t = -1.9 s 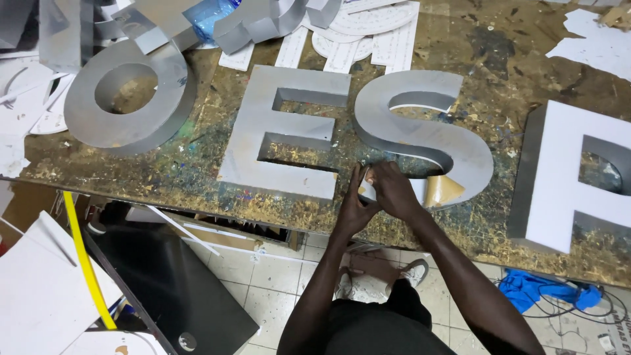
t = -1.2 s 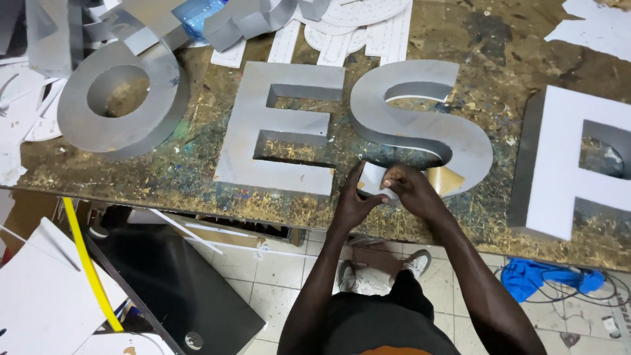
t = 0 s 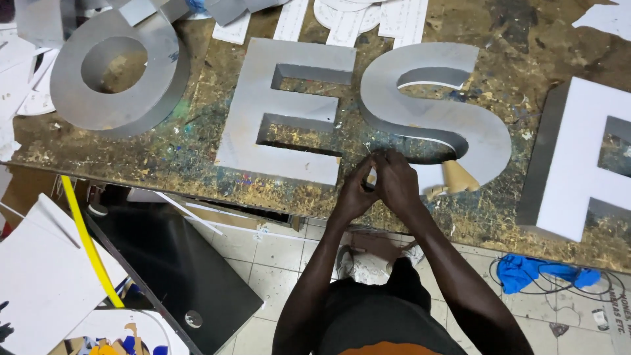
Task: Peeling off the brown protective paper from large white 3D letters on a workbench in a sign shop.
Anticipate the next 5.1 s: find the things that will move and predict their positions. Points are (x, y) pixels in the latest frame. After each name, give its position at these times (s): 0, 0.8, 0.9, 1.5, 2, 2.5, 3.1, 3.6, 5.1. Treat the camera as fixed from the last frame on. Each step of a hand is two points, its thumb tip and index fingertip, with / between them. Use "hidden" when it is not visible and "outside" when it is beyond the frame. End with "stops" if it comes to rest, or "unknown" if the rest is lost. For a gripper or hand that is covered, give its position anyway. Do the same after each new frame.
large curled brown paper piece: (458, 177) (458, 177) (458, 177) (458, 177) (458, 177) (460, 168) (453, 165) (452, 165) (464, 180)
left hand: (387, 188)/(375, 152) (388, 191)/(375, 154) (388, 191)/(373, 152) (388, 192)/(370, 149) (390, 192)/(371, 152) (395, 193)/(374, 150) (421, 202)/(431, 172) (418, 194)/(426, 170) (459, 174)/(460, 165)
right hand: (374, 166)/(374, 162) (378, 166)/(374, 162) (373, 167)/(372, 163) (377, 176)/(378, 174) (387, 171)/(384, 176) (456, 165)/(450, 162) (431, 198)/(426, 191) (436, 197)/(433, 195) (463, 184)/(463, 174)

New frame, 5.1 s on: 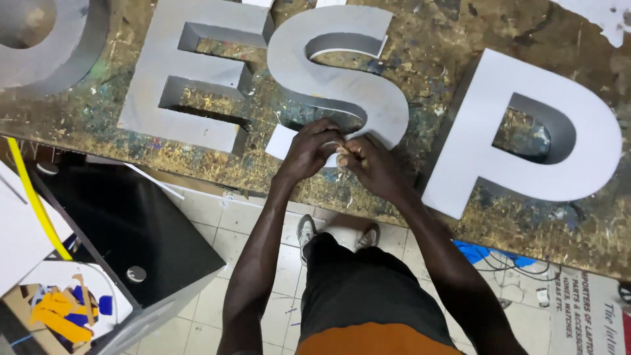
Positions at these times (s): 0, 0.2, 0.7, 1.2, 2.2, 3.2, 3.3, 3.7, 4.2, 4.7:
large curled brown paper piece: (343, 153) (346, 152) (370, 142) (557, 61) outside stops
left hand: (345, 147)/(345, 138) (345, 144)/(347, 140) (355, 140)/(362, 106) (355, 143)/(363, 122) (346, 134)/(344, 112) (348, 133)/(349, 115) (349, 133)/(350, 115) (349, 132)/(351, 114) (349, 133)/(352, 115) (348, 133)/(344, 112)
right hand: (343, 157)/(346, 147) (332, 162)/(347, 146) (365, 138)/(374, 139) (555, 53)/(580, 59) (350, 132)/(354, 128) (357, 133)/(351, 132) (356, 131)/(350, 131) (356, 133)/(355, 131) (355, 129)/(354, 131) (355, 136)/(358, 131)

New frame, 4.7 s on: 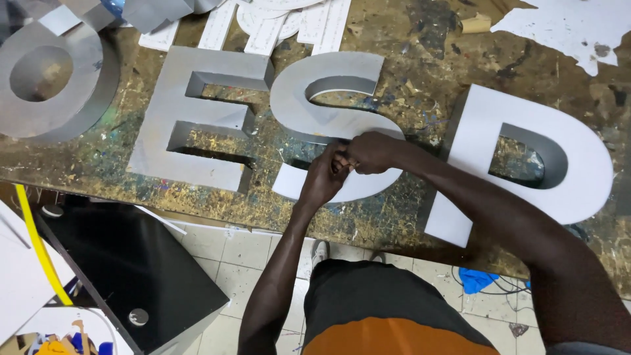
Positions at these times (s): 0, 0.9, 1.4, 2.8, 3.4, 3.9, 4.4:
left hand: (352, 170)/(347, 151) (355, 166)/(360, 170) (392, 156)/(393, 154) (398, 155)/(395, 153) (396, 154)/(395, 152) (398, 154)/(396, 151) (406, 153)/(401, 151)
right hand: (358, 171)/(361, 166) (407, 154)/(400, 138) (414, 161)/(406, 153) (408, 161)/(407, 159) (402, 157)/(408, 156) (405, 159)/(403, 152) (414, 146)/(402, 138)

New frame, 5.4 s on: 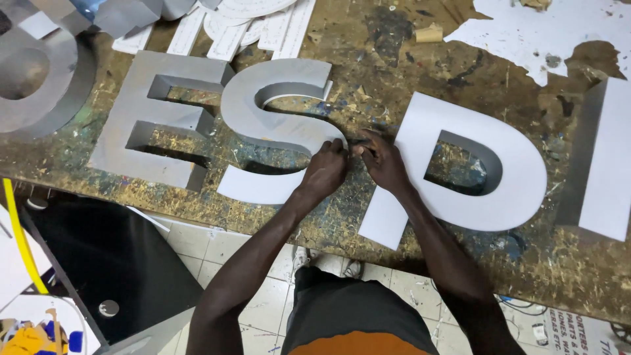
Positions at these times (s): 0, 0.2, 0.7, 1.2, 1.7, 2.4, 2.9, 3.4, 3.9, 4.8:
small brown paper scrap: hidden hidden hidden hidden hidden (342, 142) (343, 145) (323, 137) (284, 105) (389, 131)
left hand: (344, 165)/(344, 157) (346, 163)/(347, 156) (350, 163)/(345, 153) (358, 165)/(351, 154) (350, 160)/(344, 152) (352, 150)/(342, 136) (345, 145)/(338, 149) (315, 124)/(318, 134) (265, 101)/(264, 105) (296, 167)/(300, 160)
right hand: (362, 147)/(359, 129) (363, 149)/(360, 131) (364, 151)/(360, 132) (364, 151)/(358, 131) (363, 149)/(358, 132) (357, 152)/(349, 144) (357, 153)/(349, 145) (313, 173)/(321, 156) (341, 156)/(339, 144) (365, 135)/(370, 118)

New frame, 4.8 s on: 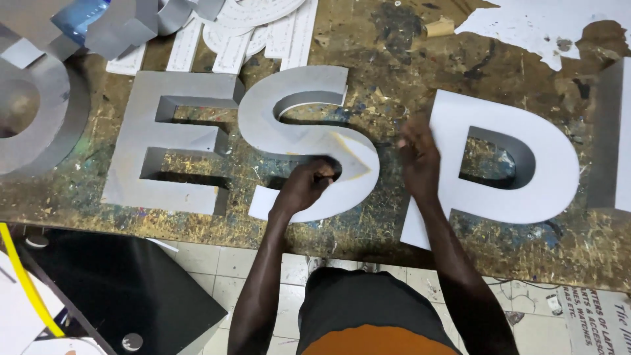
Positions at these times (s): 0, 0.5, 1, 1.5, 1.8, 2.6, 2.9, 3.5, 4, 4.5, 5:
small brown paper scrap: (411, 130) (397, 48) stops
left hand: (330, 180)/(334, 173) (329, 187)/(348, 164) (324, 191)/(356, 161) (332, 176)/(341, 157) (328, 177)/(329, 171) (315, 176)/(317, 161) (316, 174)/(318, 161) (312, 177)/(315, 163) (315, 175)/(318, 162) (334, 174)/(337, 168) (363, 174)/(363, 171)
right hand: (401, 142)/(405, 123) (355, 171)/(350, 160) (361, 167)/(355, 153) (361, 164)/(358, 151) (346, 175)/(341, 172) (335, 186)/(334, 184) (334, 187)/(332, 185) (328, 181)/(329, 184) (334, 180)/(345, 182) (372, 161)/(372, 164) (377, 168)/(370, 167)

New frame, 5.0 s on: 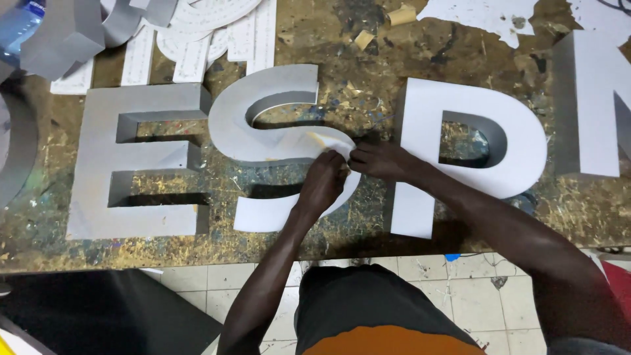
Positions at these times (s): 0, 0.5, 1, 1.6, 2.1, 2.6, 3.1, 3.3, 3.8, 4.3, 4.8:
brown protective paper strip with gray-painted face: hidden hidden (345, 166) (344, 165) (339, 163) (341, 163) (325, 165) (322, 163) (308, 153) (306, 153) (302, 151)
left hand: (345, 171)/(345, 168) (348, 172)/(346, 170) (346, 170)/(348, 166) (343, 169)/(348, 164) (343, 170)/(346, 162) (347, 167)/(346, 163) (325, 156)/(325, 159) (315, 154)/(315, 156) (293, 148)/(294, 149) (293, 149)/(294, 150) (288, 148)/(291, 151)
right hand: (359, 163)/(352, 163) (357, 165)/(349, 162) (352, 159)/(349, 157) (355, 161)/(350, 160) (356, 163)/(353, 163) (346, 163)/(345, 156) (350, 173)/(338, 144) (353, 171)/(341, 147) (345, 169)/(339, 161) (321, 183)/(319, 182) (325, 181)/(329, 181)

